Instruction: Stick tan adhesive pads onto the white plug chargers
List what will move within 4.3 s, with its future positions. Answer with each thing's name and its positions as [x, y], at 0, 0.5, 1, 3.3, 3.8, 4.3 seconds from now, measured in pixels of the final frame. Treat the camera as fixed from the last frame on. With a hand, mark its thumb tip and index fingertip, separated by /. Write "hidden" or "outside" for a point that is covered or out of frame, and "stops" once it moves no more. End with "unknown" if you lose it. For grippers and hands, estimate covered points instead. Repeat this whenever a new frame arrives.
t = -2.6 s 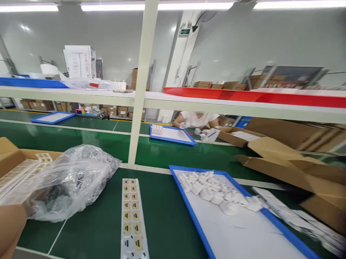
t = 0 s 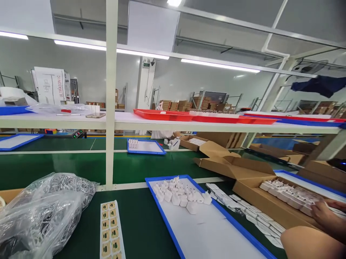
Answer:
white plug charger: [192, 208] [192, 208] [193, 220] outside outside outside

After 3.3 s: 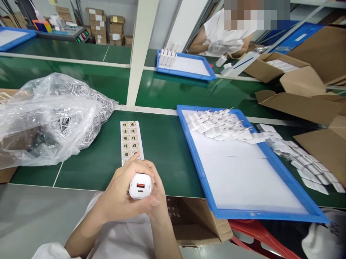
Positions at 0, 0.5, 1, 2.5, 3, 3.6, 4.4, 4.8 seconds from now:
white plug charger: [141, 186] [135, 198] [115, 184] [132, 173] [133, 167] [130, 174] [132, 187] [140, 182]
sheet of tan adhesive pads: [131, 147] [131, 147] [131, 147] [133, 172] [133, 166] [128, 154] stops
tan adhesive pad: hidden hidden hidden [141, 196] [141, 198] [160, 181] [155, 178] [159, 184]
left hand: [164, 199]/[154, 184] [133, 196]/[141, 185] [110, 174]/[118, 174] [134, 162]/[135, 166] [137, 159]/[137, 162] [143, 187]/[135, 166] [147, 190]/[134, 175] [142, 191]/[144, 169]

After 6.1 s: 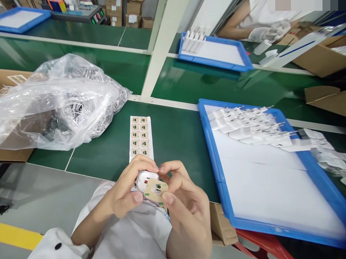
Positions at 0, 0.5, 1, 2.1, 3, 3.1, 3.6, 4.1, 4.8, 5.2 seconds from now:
white plug charger: [145, 181] [148, 186] [150, 186] [152, 185] [153, 184] [153, 184] [152, 183] [153, 183] [153, 182] [150, 177]
tan adhesive pad: [156, 191] [152, 189] [153, 189] [156, 189] [155, 186] [155, 186] [154, 185] [154, 185] [155, 183] [150, 177]
left hand: [145, 198]/[157, 173] [140, 191]/[160, 176] [145, 192]/[160, 176] [154, 200]/[165, 175] [156, 201]/[167, 175] [156, 201]/[166, 175] [156, 198]/[166, 175] [155, 198]/[165, 176] [156, 196]/[165, 175] [152, 189]/[160, 169]
right hand: [162, 189]/[162, 203] [157, 185]/[159, 201] [157, 185]/[161, 200] [161, 183]/[165, 200] [159, 182]/[164, 198] [159, 182]/[164, 198] [158, 180]/[163, 195] [156, 182]/[162, 198] [158, 183]/[164, 198] [156, 176]/[171, 189]

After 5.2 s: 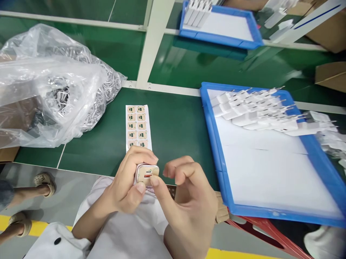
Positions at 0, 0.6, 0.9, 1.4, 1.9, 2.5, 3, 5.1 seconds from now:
white plug charger: [146, 175] [150, 176] [151, 176] [151, 173] [148, 169] [151, 170] [140, 172] [337, 201]
white plug charger: [305, 129] [305, 129] [305, 129] [305, 129] [305, 129] [305, 129] [305, 129] outside
tan adhesive pad: [148, 174] [150, 176] [152, 176] [156, 175] [153, 171] [156, 173] [143, 175] hidden
left hand: [149, 190]/[159, 165] [141, 193]/[155, 167] [131, 192]/[154, 166] [139, 188]/[159, 166] [143, 158]/[158, 162] [161, 190]/[170, 161] [166, 175]/[158, 171] unknown
right hand: [154, 172]/[171, 186] [151, 177]/[156, 172] [141, 172]/[156, 171] [148, 162]/[160, 171] [172, 160]/[161, 158] [168, 171]/[152, 153] [151, 173]/[148, 158] outside

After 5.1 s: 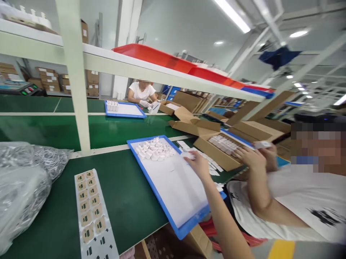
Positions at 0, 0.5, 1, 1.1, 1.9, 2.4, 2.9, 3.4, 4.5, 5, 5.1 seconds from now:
white plug charger: [187, 155] outside hidden hidden outside outside outside outside [74, 246] outside outside
sheet of tan adhesive pads: [94, 216] [94, 216] [94, 216] [94, 216] [94, 216] [94, 216] [94, 216] [94, 216] [101, 229] stops
white plastic rim frame: hidden hidden hidden hidden outside outside outside outside [83, 238] [85, 252] [85, 252]
right hand: [182, 151]/[185, 152] outside outside outside outside outside outside outside outside/[104, 244] outside outside

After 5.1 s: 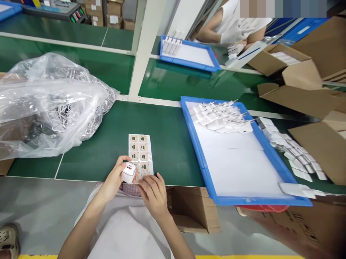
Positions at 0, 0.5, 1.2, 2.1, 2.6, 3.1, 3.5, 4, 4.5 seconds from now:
white plug charger: [129, 173] [129, 173] [129, 158] [133, 184] [125, 189] [130, 188] [126, 187] [118, 189] [129, 183]
sheet of tan adhesive pads: [141, 162] [142, 164] [133, 148] stops
white plastic rim frame: [129, 169] [130, 169] [130, 154] [133, 184] [125, 189] [130, 188] [126, 187] [119, 189] [131, 185]
tan adhesive pad: hidden hidden [143, 193] [144, 189] [148, 181] [147, 175] [147, 174] [141, 174] [158, 172]
left hand: [129, 162]/[129, 163] [130, 163]/[128, 162] [128, 149]/[127, 148] [146, 202]/[143, 172] [148, 190]/[138, 171] [159, 193]/[144, 183] [145, 178]/[143, 186] [133, 176]/[132, 185] [137, 181]/[134, 158]
right hand: [140, 183]/[138, 181] [142, 186]/[135, 187] [151, 193]/[149, 198] [151, 177]/[153, 187] [157, 173]/[155, 184] [156, 171]/[152, 181] [157, 171]/[152, 181] [150, 173]/[149, 177] [161, 171]/[163, 179]

